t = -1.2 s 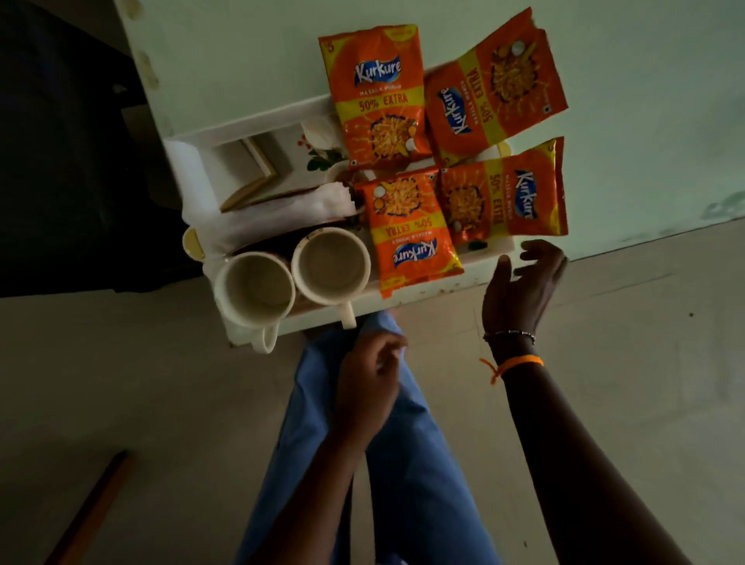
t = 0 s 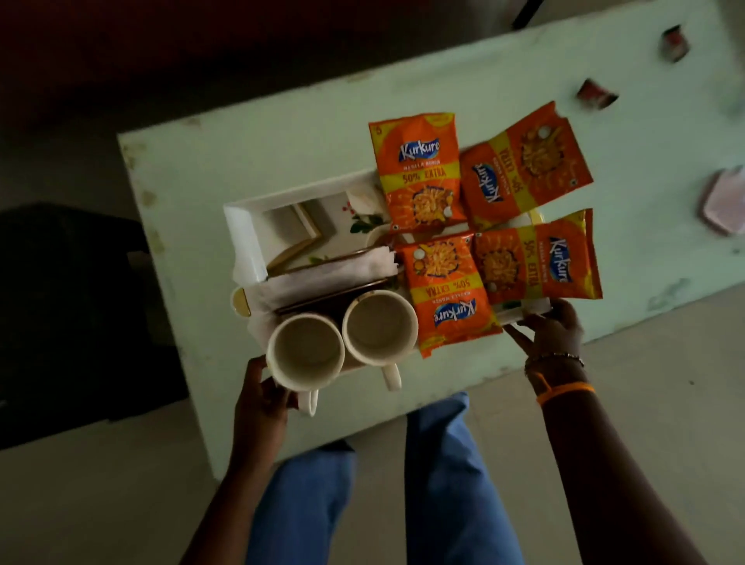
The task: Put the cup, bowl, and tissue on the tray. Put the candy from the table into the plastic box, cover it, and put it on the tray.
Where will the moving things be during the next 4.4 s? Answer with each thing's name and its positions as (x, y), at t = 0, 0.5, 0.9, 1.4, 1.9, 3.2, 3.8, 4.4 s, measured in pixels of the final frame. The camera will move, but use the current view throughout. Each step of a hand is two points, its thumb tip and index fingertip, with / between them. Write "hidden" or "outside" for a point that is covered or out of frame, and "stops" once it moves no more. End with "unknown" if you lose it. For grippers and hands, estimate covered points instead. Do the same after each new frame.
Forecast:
white serving tray loaded with cups and snacks: (388, 268) (458, 163) (454, 163) (459, 153) stops
clear plastic box: (733, 198) (733, 198) (733, 198) (733, 198) (744, 194) (708, 223) (692, 227) (684, 221)
pink plastic lid: (724, 204) (724, 204) (724, 204) (724, 204) (724, 204) (719, 202) (698, 203) (698, 203)
left hand: (292, 374)/(280, 355) (374, 260)/(364, 243) unknown
right hand: (521, 324)/(533, 301) (580, 211)/(585, 188) (578, 205)/(585, 185) (666, 202)/(671, 196) outside outside outside outside

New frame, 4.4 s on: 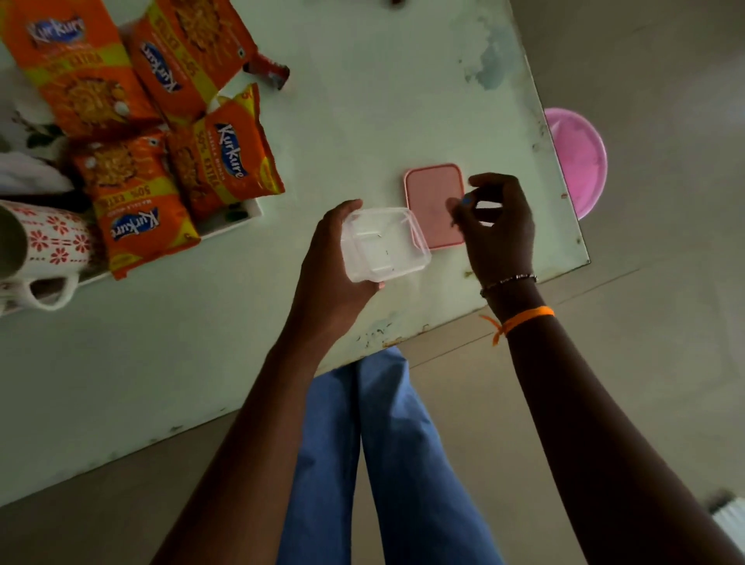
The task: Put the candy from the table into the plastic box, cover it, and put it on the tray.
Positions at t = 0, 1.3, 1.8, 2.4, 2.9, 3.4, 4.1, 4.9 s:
clear plastic box: (384, 243) (349, 226) (353, 197) (356, 212) (346, 243) (328, 251) (308, 262) outside
pink plastic lid: (435, 204) (435, 204) (435, 204) (435, 204) (423, 200) (395, 177) (323, 243) (6, 346)
brown and gold wrapped candy: (468, 202) (354, 202) (354, 202) (354, 202) (354, 202) (354, 202) hidden hidden
red wrapped candy: (270, 71) (361, 187) (349, 199) (349, 199) (349, 199) (349, 199) hidden hidden
red wrapped candy: outside outside outside (357, 131) (301, 232) (301, 232) hidden hidden
left hand: (388, 284)/(357, 203) (351, 261)/(307, 199) (355, 233)/(311, 162) (366, 240)/(318, 179) (353, 282)/(309, 214) (319, 283)/(284, 225) (305, 276)/(280, 219) outside
right hand: (451, 201)/(470, 184) (357, 196)/(376, 182) (390, 44)/outside (380, 179)/(372, 164) (392, 213)/(427, 159) (415, 186)/(416, 192) (345, 290)/(322, 210) (44, 396)/outside

